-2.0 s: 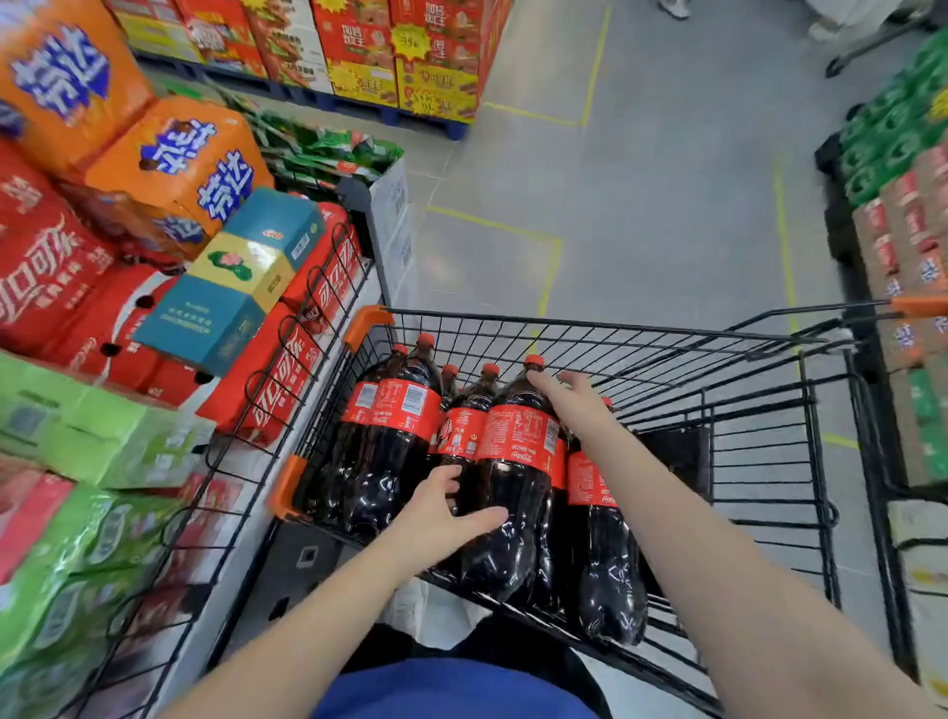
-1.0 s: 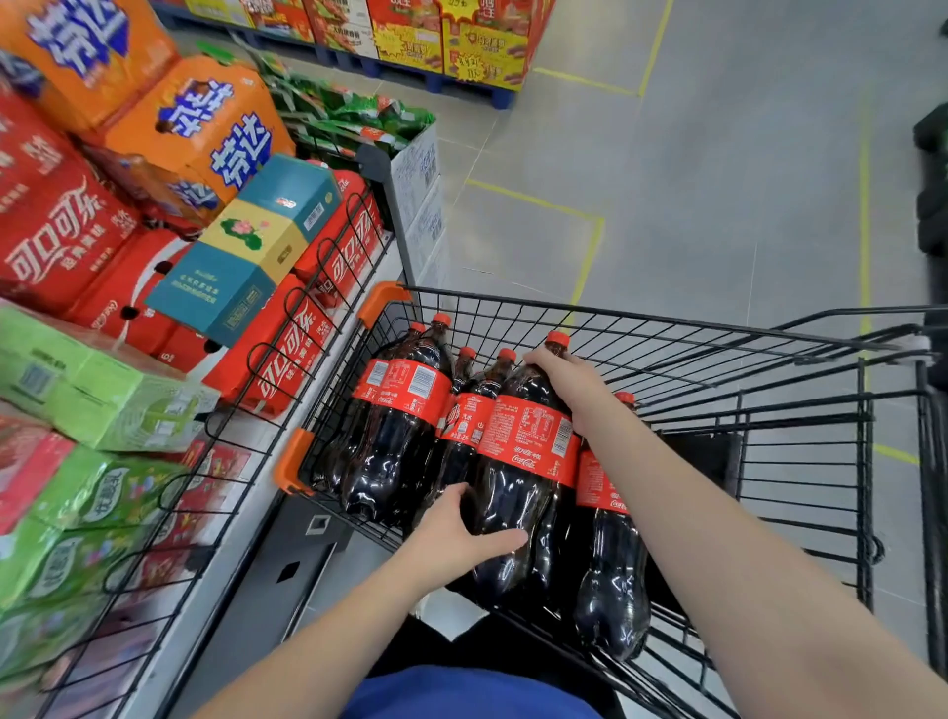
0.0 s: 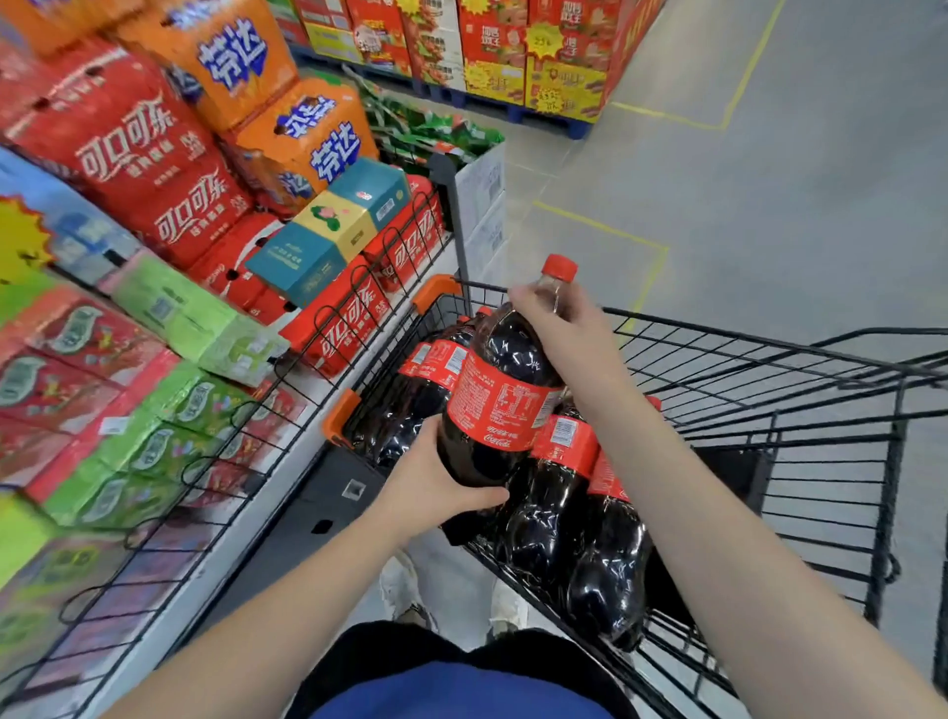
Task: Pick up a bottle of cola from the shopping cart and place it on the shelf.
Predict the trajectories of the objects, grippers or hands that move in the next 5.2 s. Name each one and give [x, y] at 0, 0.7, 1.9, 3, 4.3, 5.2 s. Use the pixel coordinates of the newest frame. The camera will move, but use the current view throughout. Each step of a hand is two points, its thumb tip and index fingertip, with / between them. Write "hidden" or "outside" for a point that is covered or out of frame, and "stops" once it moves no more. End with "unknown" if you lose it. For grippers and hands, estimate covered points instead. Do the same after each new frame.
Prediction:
large cola bottle with red cap and label: [501, 394] outside hidden hidden hidden hidden
left hand: [507, 496]/[463, 423] [190, 685]/[66, 618] unknown
right hand: [510, 290]/[521, 288] outside unknown

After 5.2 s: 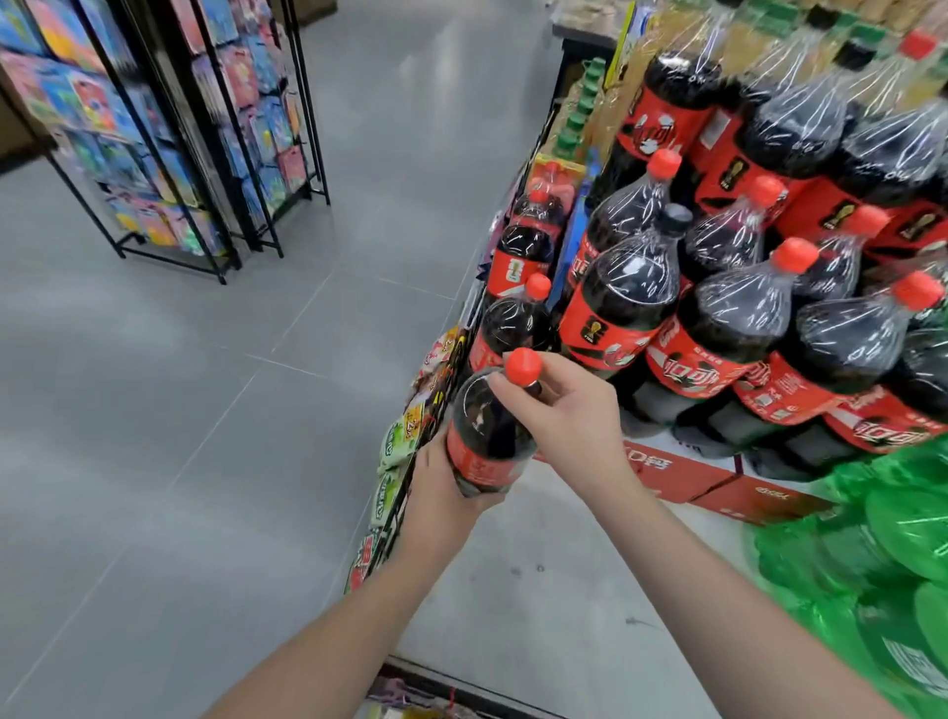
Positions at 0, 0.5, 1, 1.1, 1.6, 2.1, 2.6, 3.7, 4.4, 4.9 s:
large cola bottle with red cap and label: [490, 430] [488, 419] [488, 409] [489, 407] [490, 405] [495, 408] [539, 485] hidden hidden hidden
left hand: [517, 492]/[463, 416] [507, 471]/[474, 414] [502, 470]/[466, 405] [504, 465]/[467, 407] [493, 464]/[460, 413] [492, 426]/[457, 385] [686, 365]/[658, 291] unknown
right hand: [496, 377]/[501, 365] [491, 382]/[495, 370] [496, 364]/[501, 353] [493, 363]/[499, 354] [498, 367]/[507, 359] [523, 355]/[547, 335] [777, 424]/[826, 379] unknown

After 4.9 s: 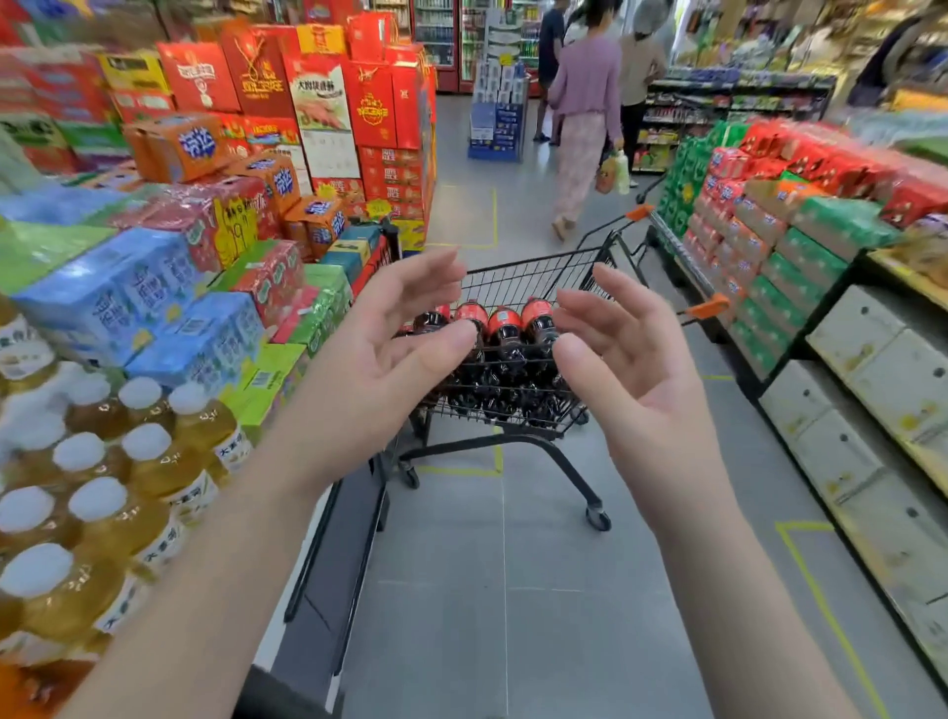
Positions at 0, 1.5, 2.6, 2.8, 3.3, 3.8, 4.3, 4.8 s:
large cola bottle with red cap and label: [431, 329] [431, 329] [431, 329] [431, 329] [433, 331] [433, 318] [433, 309] [435, 290]
left hand: [461, 331]/[456, 259] [409, 187]/[403, 181] [427, 257]/[412, 263] [424, 269]/[410, 269] [415, 273]/[400, 276] [430, 294]/[407, 303] [443, 321]/[419, 326] [447, 306]/[423, 308]
right hand: [563, 342]/[596, 272] [440, 180]/[447, 164] [427, 255]/[442, 269] [421, 273]/[436, 284] [416, 291]/[432, 303] [421, 283]/[432, 293] [422, 270]/[430, 276] [429, 251]/[433, 255]

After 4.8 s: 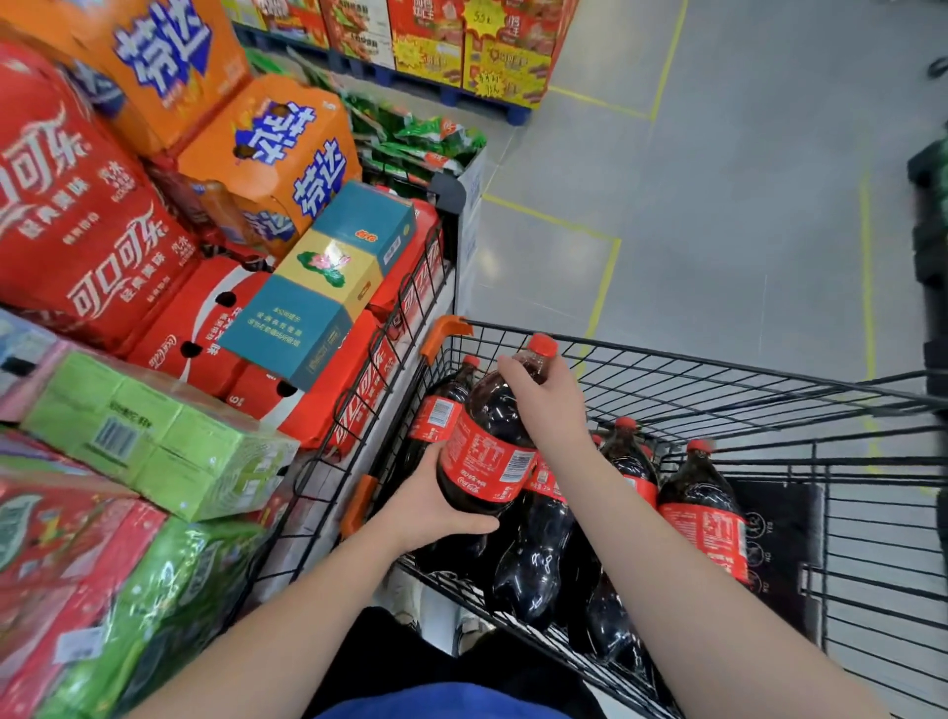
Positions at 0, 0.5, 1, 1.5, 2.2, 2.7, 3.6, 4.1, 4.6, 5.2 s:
large cola bottle with red cap and label: [493, 439] [518, 356] [434, 252] [325, 497] hidden hidden hidden hidden hidden hidden
left hand: [501, 531]/[461, 444] [514, 473]/[473, 348] [456, 451]/[393, 271] [435, 572]/[287, 360] unknown
right hand: [503, 355]/[512, 358] [547, 232]/[560, 232] [358, 226]/[523, 26] unknown

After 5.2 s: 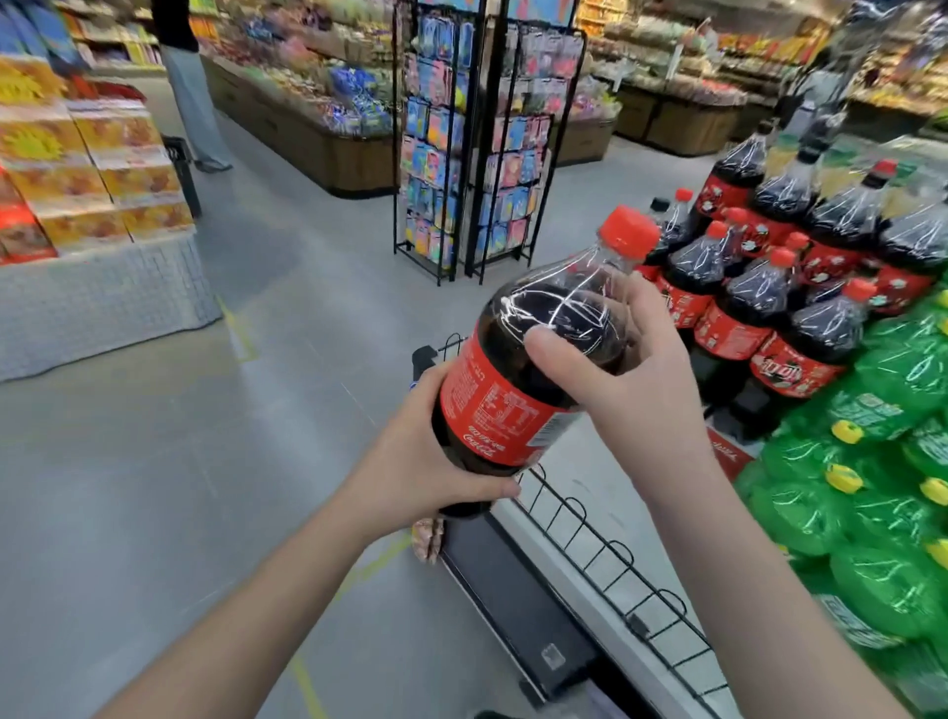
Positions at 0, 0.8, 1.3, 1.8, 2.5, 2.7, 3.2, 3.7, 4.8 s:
large cola bottle with red cap and label: [529, 374] [546, 259] [560, 262] [565, 276] [581, 316] [578, 320] [574, 327] [574, 327] [564, 281]
left hand: [509, 495]/[481, 374] [528, 335]/[520, 266] [545, 325]/[549, 274] [545, 343]/[562, 301] [571, 370]/[567, 362] [577, 363]/[569, 362] [572, 365]/[566, 357] [573, 364]/[564, 357] [614, 304]/[624, 297]
right hand: [532, 342]/[572, 276] [591, 167]/[571, 173] [595, 188]/[584, 209] [598, 218]/[593, 240] [604, 276]/[604, 287] [600, 281]/[601, 296] [594, 295]/[600, 301] [588, 294]/[598, 302] [607, 288]/[639, 298]

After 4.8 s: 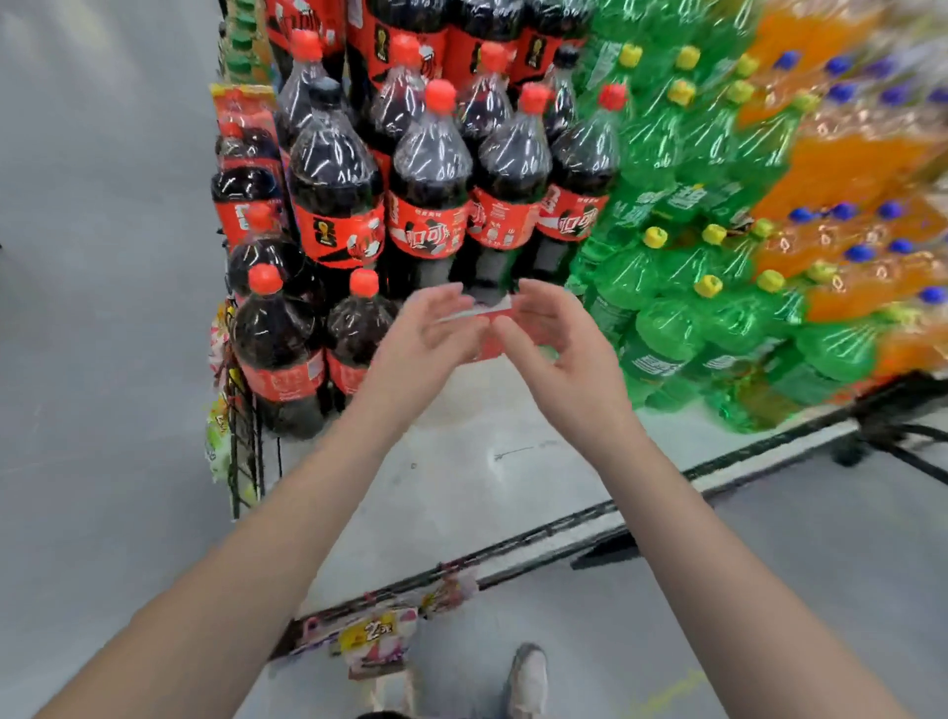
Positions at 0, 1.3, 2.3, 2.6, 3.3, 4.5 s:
left hand: [490, 321]/[466, 291] outside outside outside outside outside
right hand: [496, 320]/[514, 287] outside outside outside outside outside

